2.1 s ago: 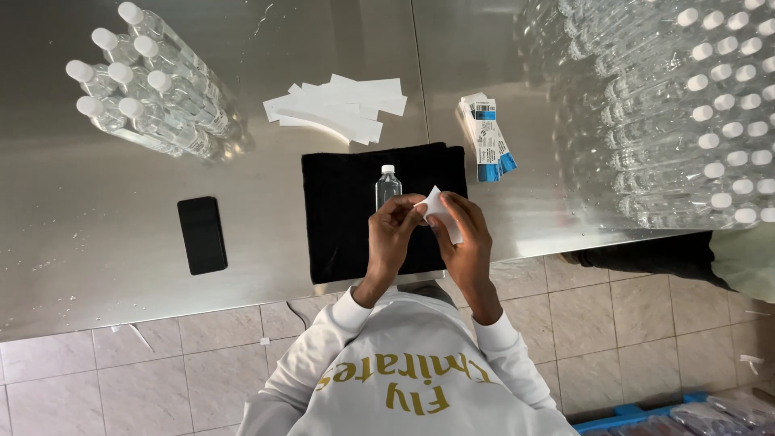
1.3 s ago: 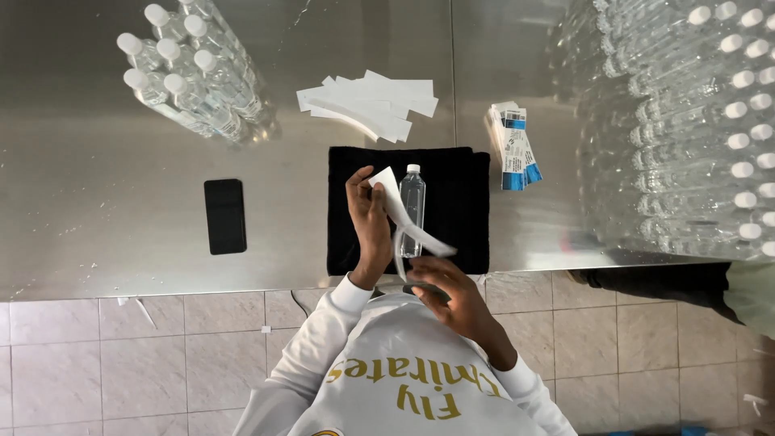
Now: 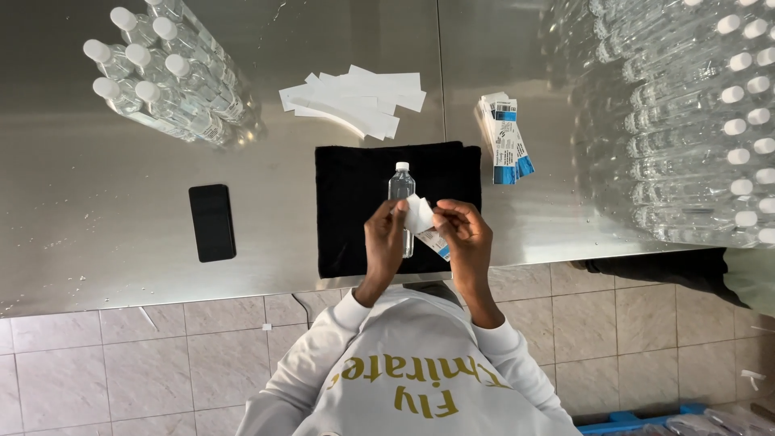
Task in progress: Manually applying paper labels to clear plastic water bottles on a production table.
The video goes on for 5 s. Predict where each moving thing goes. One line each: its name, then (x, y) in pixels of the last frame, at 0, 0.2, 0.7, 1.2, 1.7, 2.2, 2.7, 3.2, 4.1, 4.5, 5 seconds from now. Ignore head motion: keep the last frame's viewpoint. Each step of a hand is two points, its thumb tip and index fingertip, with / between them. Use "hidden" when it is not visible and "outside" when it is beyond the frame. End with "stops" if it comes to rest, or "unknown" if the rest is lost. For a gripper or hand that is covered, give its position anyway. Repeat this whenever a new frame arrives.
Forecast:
blue and white printed label: (434, 241) (449, 182) (467, 172) (387, 218) (396, 234) (416, 246) (403, 246) (404, 238) (402, 237) stops
white label backing strip: (419, 216) (412, 171) (350, 127) stops
left hand: (399, 202)/(408, 200) (342, 143)/(351, 143) (346, 136)/(352, 142) (377, 209)/(377, 211) (393, 237)/(390, 230) (403, 257)/(397, 244) (389, 240)/(387, 246) (397, 229)/(389, 244) (397, 227)/(390, 243) (397, 227)/(390, 242) (391, 228)/(385, 234)
right hand: (438, 216)/(443, 204) (490, 201)/(493, 189) (477, 213)/(470, 207) (453, 226)/(451, 214) (441, 244)/(431, 235) (425, 246)/(426, 237) (422, 244)/(426, 239) (422, 235)/(427, 230) (420, 235)/(425, 231) (414, 234)/(420, 231) (413, 233)/(419, 227)

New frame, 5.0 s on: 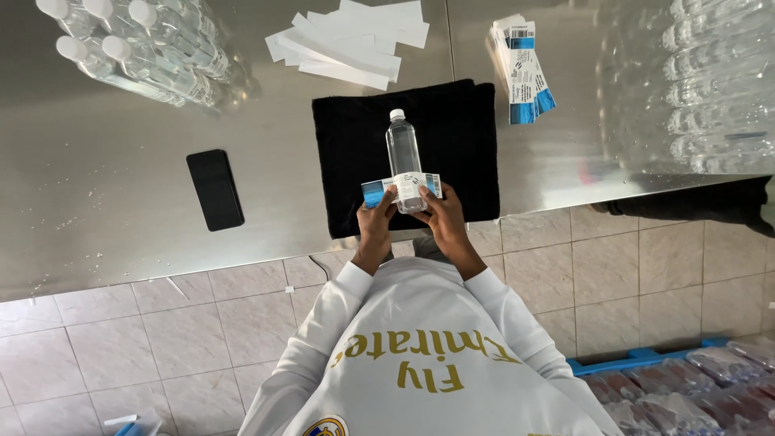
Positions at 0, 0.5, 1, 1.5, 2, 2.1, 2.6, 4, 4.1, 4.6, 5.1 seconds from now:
clear water bottle with white cap: (404, 161) (388, 153) (378, 180) (420, 187) (486, 178) (491, 161) (516, 142) (189, 73) (189, 72) (193, 65) (193, 65)
blue and white printed label: (406, 189) (412, 188) (416, 190) (440, 205) (420, 168) (432, 149) (468, 138) hidden hidden hidden hidden
clear water bottle with white cap: hidden hidden hidden hidden hidden hidden hidden hidden hidden (738, 153) (711, 143)
left hand: (399, 183)/(393, 190) (349, 193)/(351, 167) (372, 148)/(351, 141) (439, 161)/(404, 147) (512, 193)/(493, 141) (516, 188)/(497, 146) (477, 158)/(471, 127) (221, 78)/(175, 99) (228, 74)/(162, 97) (249, 82)/(187, 95) (379, 134)/(338, 113)
right hand: (422, 186)/(428, 180) (420, 195)/(429, 155) (433, 196)/(452, 165) (410, 216)/(440, 162) (456, 192)/(472, 160) (471, 177)/(479, 155) (484, 173)/(509, 134) (414, 203)/(415, 175) (430, 195)/(432, 170) (695, 151)/(742, 165) (693, 140)/(732, 162)

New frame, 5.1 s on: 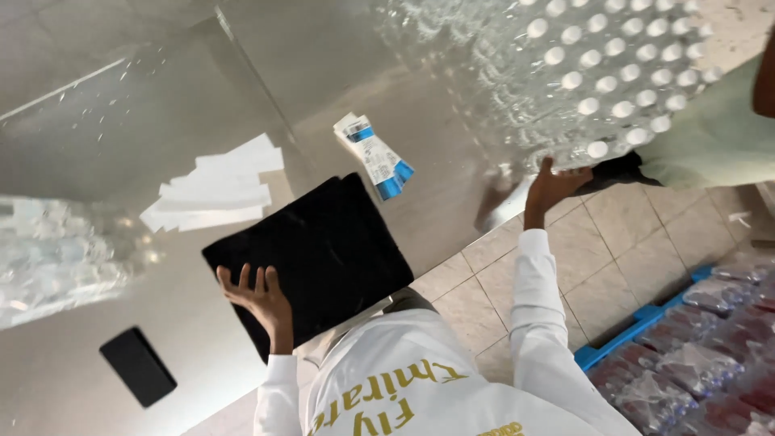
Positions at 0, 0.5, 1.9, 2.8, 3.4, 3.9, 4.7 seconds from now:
clear water bottle with white cap: (557, 159) (384, 245) (304, 271) (295, 278) stops
blue and white printed label: hidden (377, 157) (377, 157) (377, 157) (383, 163) (349, 257) (341, 275)
white label backing strip: hidden hidden hidden hidden hidden (345, 256) (314, 277)
left hand: (270, 268)/(222, 270) (267, 290)/(230, 286) (287, 291)/(279, 276) (382, 280)/(384, 252) (343, 273)/(349, 255) (321, 263)/(322, 251) (277, 294)/(289, 284)
right hand: (546, 158)/(584, 165) (377, 252)/(398, 232) (309, 262)/(316, 247) (375, 231)/(381, 196) (407, 195)/(399, 187) (336, 265)/(330, 249) (344, 300)/(348, 298)

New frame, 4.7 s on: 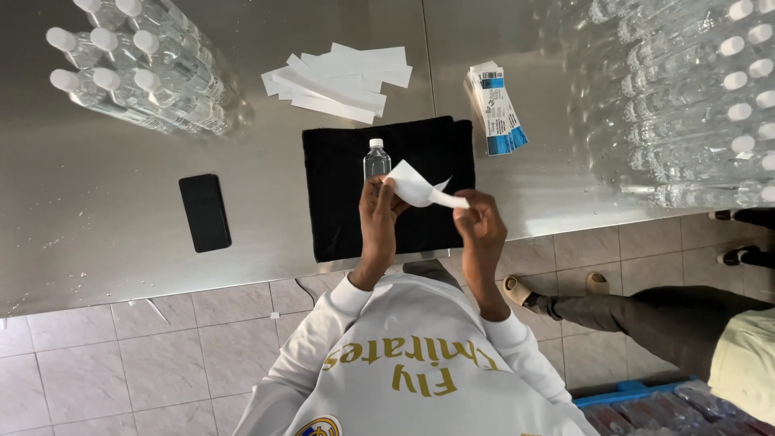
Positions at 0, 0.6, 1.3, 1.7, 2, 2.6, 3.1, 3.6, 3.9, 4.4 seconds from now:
blue and white printed label: (437, 194) (412, 223) (438, 199) (508, 160) (467, 171) (367, 202) (379, 218) stops
white label backing strip: (413, 185) (412, 213) (429, 193) (340, 83) (336, 90) stops
left hand: (389, 179)/(397, 178) (403, 203)/(404, 186) (412, 174)/(429, 179) (305, 73)/(287, 75) (425, 191)/(427, 165) (348, 209)/(349, 207) (359, 219)/(355, 221) stops
right hand: (451, 209)/(455, 209) (436, 210)/(433, 206) (463, 200)/(458, 194) (545, 175)/(543, 166) (482, 177)/(479, 172) (398, 226)/(390, 222) (400, 214)/(403, 215) (398, 214)/(401, 217) (399, 214)/(401, 217) (391, 214)/(395, 220)

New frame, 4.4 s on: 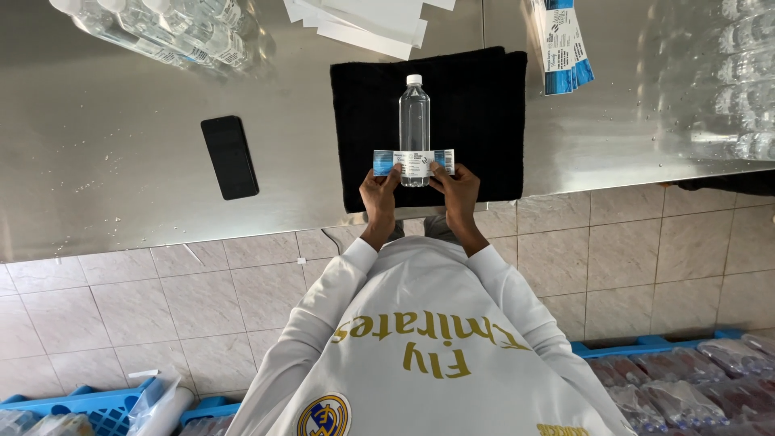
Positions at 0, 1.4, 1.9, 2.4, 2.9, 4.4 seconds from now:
clear water bottle with white cap: (414, 131) (410, 143) (436, 156) (519, 161) (457, 209) (208, 18)
blue and white printed label: (414, 163) (452, 161) (463, 192) (464, 158) (422, 194) hidden
left hand: (399, 165)/(394, 169) (419, 108)/(379, 96) (455, 128)/(408, 100) (503, 182)/(474, 118) (447, 196)/(431, 159) (257, 11)/(191, 56)
right hand: (430, 162)/(434, 169) (452, 197)/(473, 160) (442, 206)/(468, 144) (508, 158)/(536, 136) (425, 228)/(448, 179) (504, 152)/(510, 127)

